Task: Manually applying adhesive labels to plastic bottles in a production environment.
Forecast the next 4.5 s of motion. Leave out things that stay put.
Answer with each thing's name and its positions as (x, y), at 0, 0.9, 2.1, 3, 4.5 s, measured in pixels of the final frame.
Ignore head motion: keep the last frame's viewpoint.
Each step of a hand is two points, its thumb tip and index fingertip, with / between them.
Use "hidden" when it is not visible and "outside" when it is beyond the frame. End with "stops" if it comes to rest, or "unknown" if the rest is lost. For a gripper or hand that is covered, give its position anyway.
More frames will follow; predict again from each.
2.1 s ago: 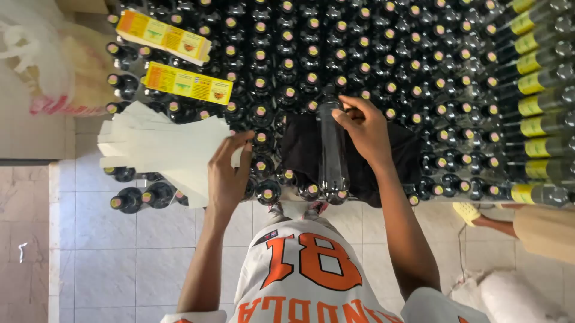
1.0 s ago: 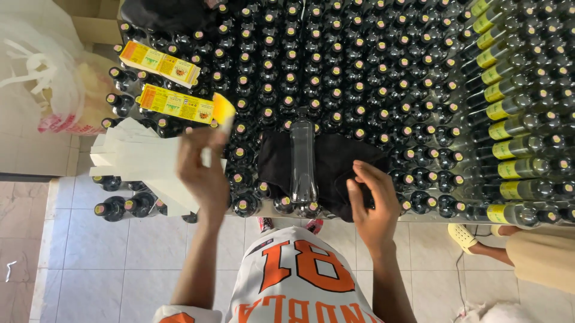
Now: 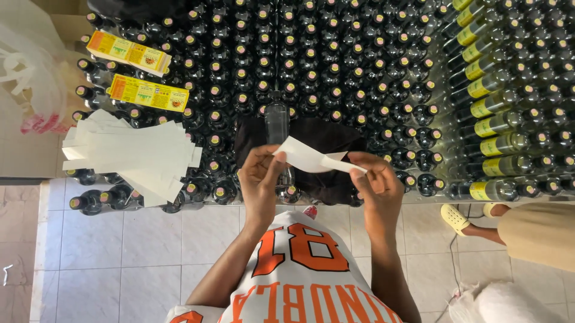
yellow adhesive label: (318, 160) (320, 175) (274, 170) (279, 154) (279, 132)
left hand: (281, 156)/(281, 149) (313, 193)/(320, 156) (271, 195)/(267, 166) (259, 157)/(260, 157) (262, 132)/(259, 140)
right hand: (352, 168)/(354, 165) (318, 178)/(311, 176) (309, 185)/(307, 193) (299, 161)/(302, 163) (294, 135)/(298, 140)

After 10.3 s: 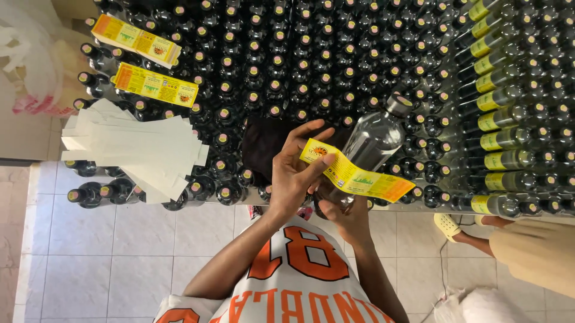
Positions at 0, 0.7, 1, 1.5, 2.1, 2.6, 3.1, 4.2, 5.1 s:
clear plastic bottle with black cap: (367, 151) (356, 159) (344, 169) (327, 175) (314, 177) (304, 170) (312, 163) (322, 165) (318, 168)
yellow adhesive label: (356, 178) (343, 193) (336, 202) (323, 205) (318, 210) (319, 188) (322, 189) stops
left hand: (334, 159)/(326, 151) (324, 184)/(325, 169) (309, 186)/(321, 166) (287, 196)/(318, 157) (284, 185)/(305, 139) (306, 202)/(301, 150) (314, 193)/(290, 148) (336, 201)/(313, 156) (331, 186)/(326, 154)
right hand: (314, 204)/(327, 172) (315, 194)/(336, 178) (299, 193)/(337, 172) (295, 199)/(329, 182) (281, 208)/(316, 174) (300, 222)/(309, 177) (300, 224)/(310, 191) (312, 209)/(349, 176) (314, 205)/(350, 179)

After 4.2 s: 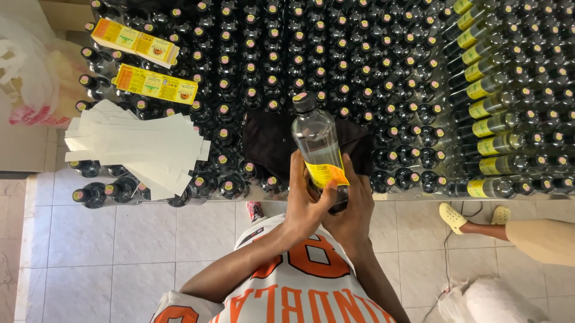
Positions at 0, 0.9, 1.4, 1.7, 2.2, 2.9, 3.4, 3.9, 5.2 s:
clear plastic bottle with black cap: (321, 151) (316, 153) (319, 152) (311, 155) (315, 156) (336, 157) (354, 154) (440, 208) (486, 166)
yellow adhesive label: (326, 174) (323, 171) (326, 170) (320, 169) (324, 169) (342, 175) (352, 172) (412, 205) (476, 167)
left hand: (335, 184)/(311, 142) (331, 167)/(323, 138) (350, 173)/(331, 142) (337, 160)/(325, 137) (344, 168)/(317, 135) (372, 195)/(349, 159) (372, 197)/(358, 167) (416, 221)/(432, 187) (406, 191)/(406, 165)
right hand: (313, 195)/(347, 160) (315, 191)/(348, 162) (321, 187)/(351, 163) (319, 187)/(345, 165) (324, 188)/(350, 169) (341, 192)/(372, 170) (358, 216)/(377, 170) (492, 216)/(504, 191) (502, 163)/(514, 164)

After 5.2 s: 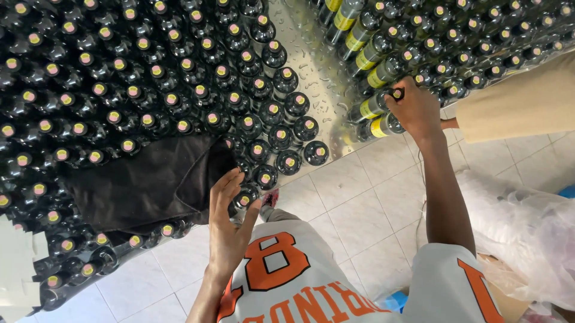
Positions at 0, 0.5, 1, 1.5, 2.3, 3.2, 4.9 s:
clear plastic bottle with black cap: (315, 153) (315, 154) (323, 169) (124, 198) (111, 204) (113, 205) (89, 221)
black cloth: (153, 184) (153, 184) (153, 184) (153, 184) (153, 184) (146, 199) (143, 202)
left hand: (257, 203)/(244, 176) (232, 214)/(216, 190) (155, 230)/(143, 211) (96, 256)/(87, 240) (71, 228)/(56, 215) (94, 190)/(104, 190) (222, 297)/(223, 235)
right hand: (386, 98)/(398, 93) (297, 173)/(313, 141) (309, 171)/(349, 149) (94, 185)/(134, 163) (154, 163)/(175, 140) (105, 192)/(115, 188) (233, 249)/(217, 149)

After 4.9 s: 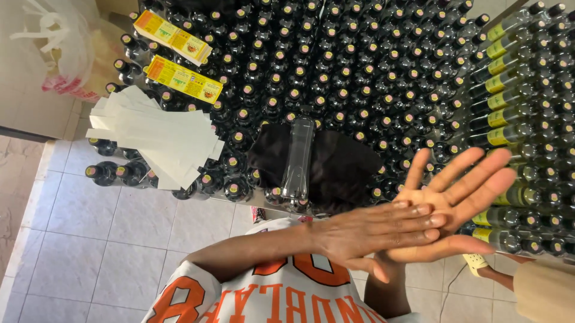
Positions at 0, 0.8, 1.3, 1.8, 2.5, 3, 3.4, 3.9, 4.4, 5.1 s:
yellow adhesive label: (184, 80) (184, 80) (184, 80) (184, 80) (184, 80) (184, 80) (183, 79) (226, 92) (341, 193) (320, 177)
left hand: (386, 279)/(429, 233) (356, 162)/(374, 132) (365, 214)/(382, 182) (304, 147)/(344, 130) (246, 112)/(247, 93) (216, 109)/(214, 100) (209, 110)/(212, 100) (220, 111)/(221, 105) (331, 192)/(332, 179) (294, 160)/(297, 151)
right hand: (480, 248)/(497, 176) (349, 214)/(356, 167) (397, 171)/(413, 131) (321, 207)/(317, 169) (413, 170)/(409, 158) (396, 180)/(394, 172) (395, 182)/(392, 174) (377, 185)/(380, 173) (326, 192)/(341, 177) (354, 208)/(350, 199)

